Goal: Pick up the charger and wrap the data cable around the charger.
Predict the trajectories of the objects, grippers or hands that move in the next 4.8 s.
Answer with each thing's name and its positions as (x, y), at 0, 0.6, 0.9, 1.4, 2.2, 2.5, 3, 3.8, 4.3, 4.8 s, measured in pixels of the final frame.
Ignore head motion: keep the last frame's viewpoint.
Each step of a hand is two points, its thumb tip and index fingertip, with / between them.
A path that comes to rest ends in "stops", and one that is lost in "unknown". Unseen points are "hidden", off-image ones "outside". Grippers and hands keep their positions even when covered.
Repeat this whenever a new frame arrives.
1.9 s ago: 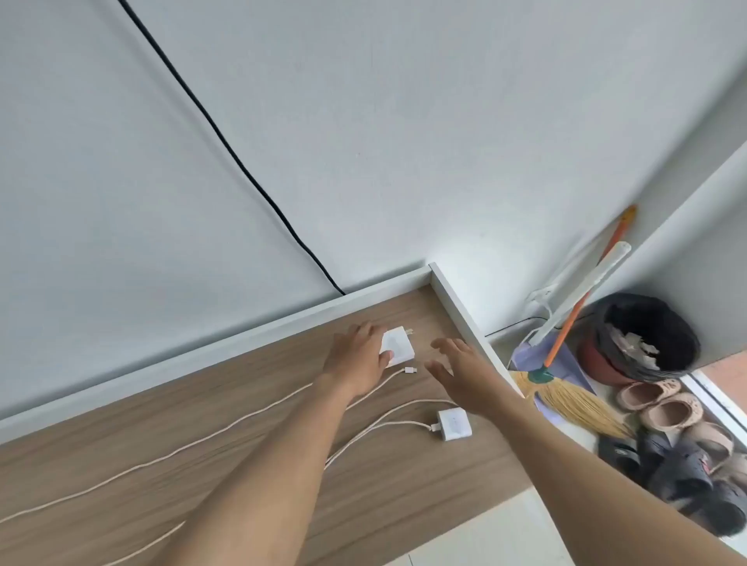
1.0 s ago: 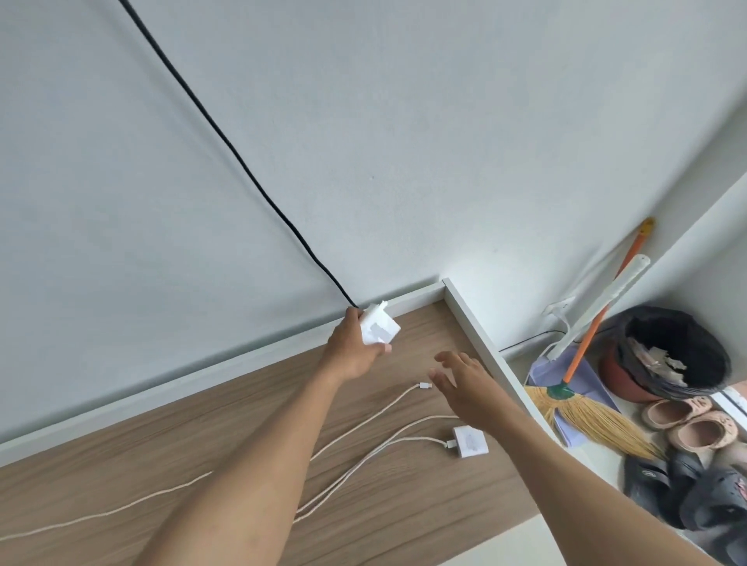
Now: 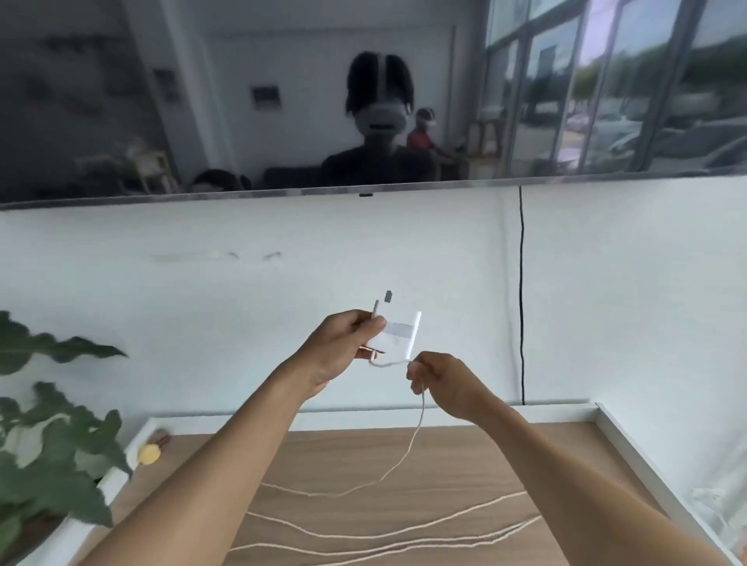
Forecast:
white charger block: (396, 334) (267, 396) (219, 377) (228, 353) (255, 362) (248, 389) (229, 389) (186, 305) (176, 300) (191, 366)
white data cable: (411, 443) (338, 438) (314, 442) (297, 479) (324, 440) (329, 430) (364, 423) (353, 479) (318, 485) (341, 426)
left hand: (383, 320)/(388, 331) (255, 393)/(253, 394) (219, 368)/(225, 382) (209, 352)/(221, 364) (230, 359)/(249, 364) (228, 379)/(240, 385) (213, 380)/(212, 385) (163, 309)/(180, 327) (146, 297)/(172, 316) (160, 358)/(179, 360)
right hand: (420, 367)/(413, 384) (267, 345)/(271, 364) (231, 366)/(217, 376) (228, 402)/(213, 401) (261, 395)/(263, 410) (284, 375)/(278, 392) (247, 351)/(245, 365) (191, 344)/(169, 335) (193, 356)/(174, 365) (221, 326)/(222, 349)

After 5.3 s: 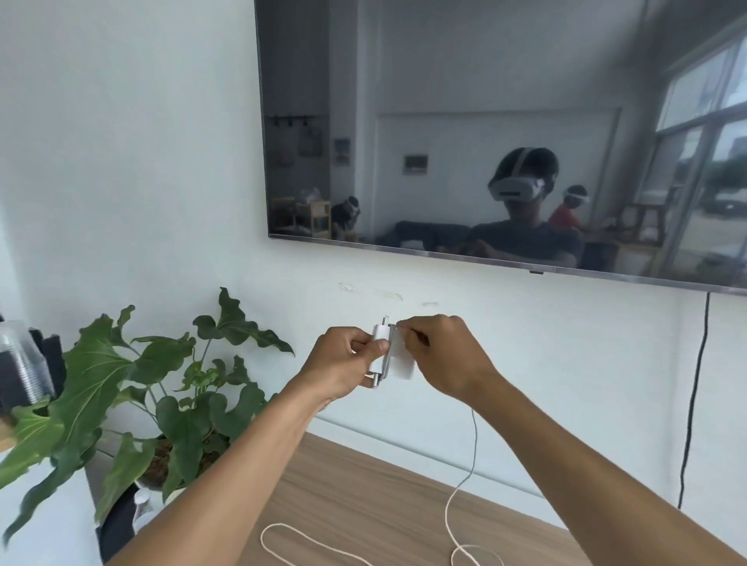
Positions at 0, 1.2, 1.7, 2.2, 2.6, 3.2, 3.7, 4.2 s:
white charger block: (392, 351) (385, 367) (370, 339) (399, 316) (401, 317) (395, 379) (391, 339) (412, 330)
white data cable: (473, 461) (466, 452) (473, 470) (452, 491) (461, 482) (487, 462) (472, 498) (467, 522)
left hand: (385, 341)/(381, 351) (372, 355)/(375, 363) (361, 328)/(358, 338) (383, 307)/(392, 326) (380, 310)/(393, 330) (385, 366)/(381, 372) (380, 329)/(386, 348) (396, 321)/(408, 340)
right hand: (416, 331)/(418, 353) (407, 328)/(404, 339) (388, 321)/(388, 342) (410, 358)/(403, 364) (406, 353)/(402, 368) (414, 350)/(414, 368) (410, 344)/(402, 358) (421, 374)/(416, 382)

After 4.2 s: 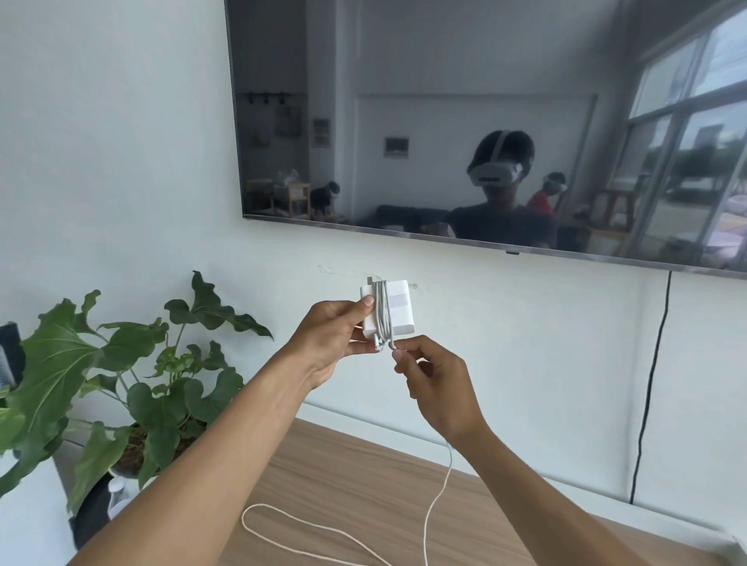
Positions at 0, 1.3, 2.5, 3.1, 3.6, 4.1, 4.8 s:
white charger block: (389, 308) (371, 310) (377, 339) (367, 299) (394, 308) (400, 341) (392, 315)
white data cable: (441, 490) (487, 514) (426, 425) (365, 299) (425, 452) (497, 406) (395, 316)
left hand: (372, 299)/(384, 318) (359, 298)/(365, 320) (366, 323)/(365, 334) (352, 284)/(360, 307) (376, 295)/(386, 320) (384, 323)/(388, 337) (380, 299)/(376, 308)
right hand: (398, 351)/(392, 359) (393, 346)/(378, 331) (397, 307)/(405, 328) (390, 332)/(378, 317) (403, 341)/(410, 359) (433, 335)/(427, 347) (424, 295)/(411, 307)

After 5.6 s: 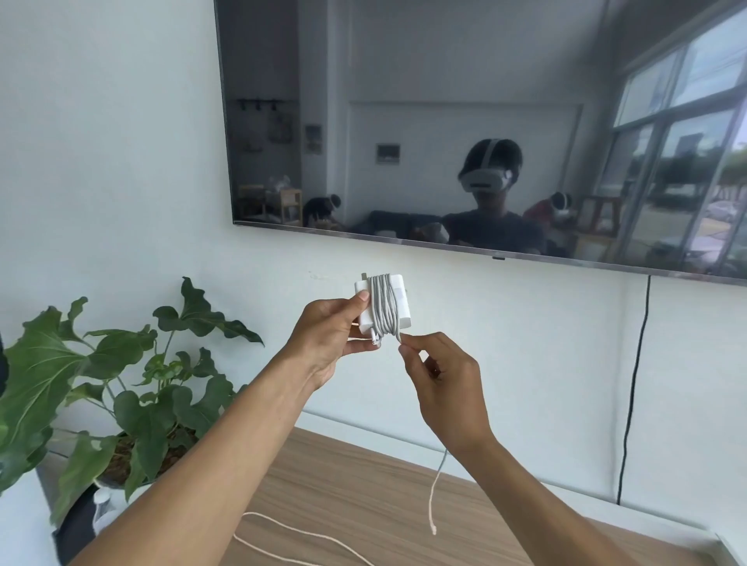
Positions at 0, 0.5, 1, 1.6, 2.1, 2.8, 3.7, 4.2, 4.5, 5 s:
white charger block: (384, 303) (409, 336) (410, 361) (387, 325) (414, 358) (413, 382) (390, 363) (373, 350) (370, 352) (371, 363)
white data cable: (384, 306) (403, 338) (411, 363) (387, 326) (407, 359) (407, 383) (386, 375) (375, 359) (370, 360) (369, 365)
left hand: (367, 292)/(379, 312) (390, 322)/(396, 345) (398, 345)/(396, 357) (371, 313)/(384, 333) (396, 340)/(398, 369) (399, 364)/(420, 350) (390, 362)/(392, 338) (373, 345)/(369, 326) (368, 343)/(364, 329) (384, 363)/(369, 338)
right hand: (407, 349)/(395, 340) (429, 342)/(420, 359) (429, 316)/(424, 331) (406, 377)/(403, 395) (440, 366)/(435, 384) (447, 350)/(432, 349) (424, 382)/(407, 392) (393, 385)/(383, 402) (403, 391)/(387, 371) (399, 427)/(387, 396)

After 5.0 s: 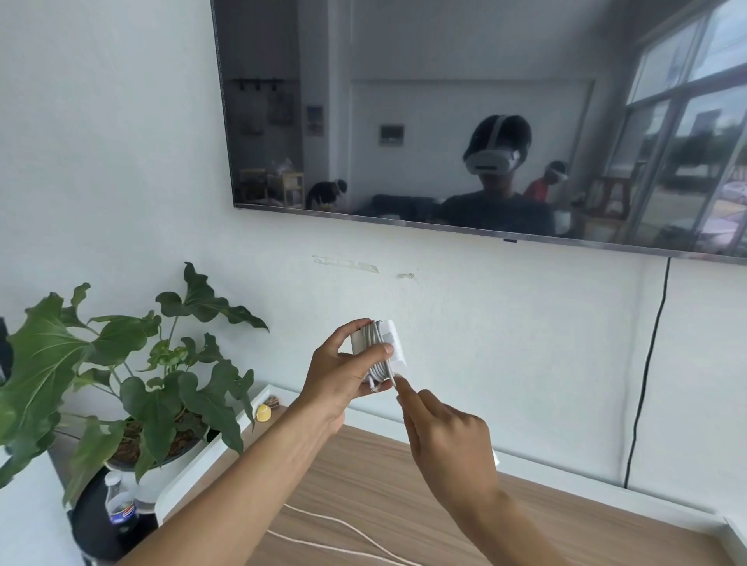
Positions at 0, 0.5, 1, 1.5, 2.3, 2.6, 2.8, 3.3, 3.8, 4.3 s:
white charger block: (379, 350) (408, 371) (405, 374) (410, 367) (405, 386) (397, 400) (398, 406) (404, 420) (400, 409) (391, 399)
white data cable: (377, 352) (398, 371) (396, 372) (404, 366) (393, 382) (386, 395) (386, 398) (402, 413) (398, 405) (390, 395)
left hand: (393, 350)/(377, 324) (414, 382)/(412, 335) (404, 382)/(408, 336) (412, 379)/(416, 329) (397, 386)/(419, 351) (396, 399)/(416, 364) (399, 405)/(414, 367) (414, 423)/(430, 397) (410, 411)/(421, 374) (401, 404)/(405, 361)
right hand: (409, 415)/(396, 384) (434, 384)/(429, 403) (444, 350)/(429, 352) (446, 337)/(432, 336) (423, 352)/(418, 343) (418, 377)/(406, 372) (426, 384)/(406, 380) (430, 416)/(420, 398) (423, 400)/(421, 388) (417, 388)/(413, 390)

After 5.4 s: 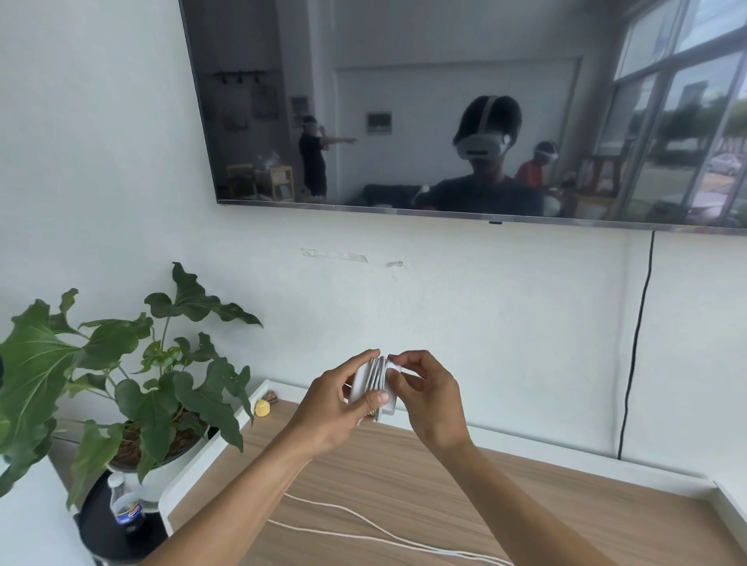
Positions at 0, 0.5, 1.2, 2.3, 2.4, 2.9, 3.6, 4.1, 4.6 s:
white charger block: (375, 385) (375, 395) (379, 390) (364, 368) (360, 368) (352, 377) (359, 383) stops
white data cable: (375, 383) (375, 393) (367, 390) (361, 373) (358, 373) (354, 375) (355, 385) (352, 394) (354, 392)
left hand: (390, 395)/(384, 351) (385, 403)/(382, 361) (377, 391)/(380, 361) (371, 368)/(358, 342) (367, 368)/(354, 342) (366, 374)/(354, 348) (367, 378)/(359, 353) (360, 364)/(355, 360) (359, 367)/(356, 359)
right hand: (392, 373)/(394, 366) (395, 383)/(392, 380) (401, 362)/(389, 359) (373, 413)/(375, 438) (382, 408)/(381, 430) (380, 375)/(369, 384) (374, 436)/(376, 437) (368, 421)/(357, 445) (386, 423)/(372, 421)

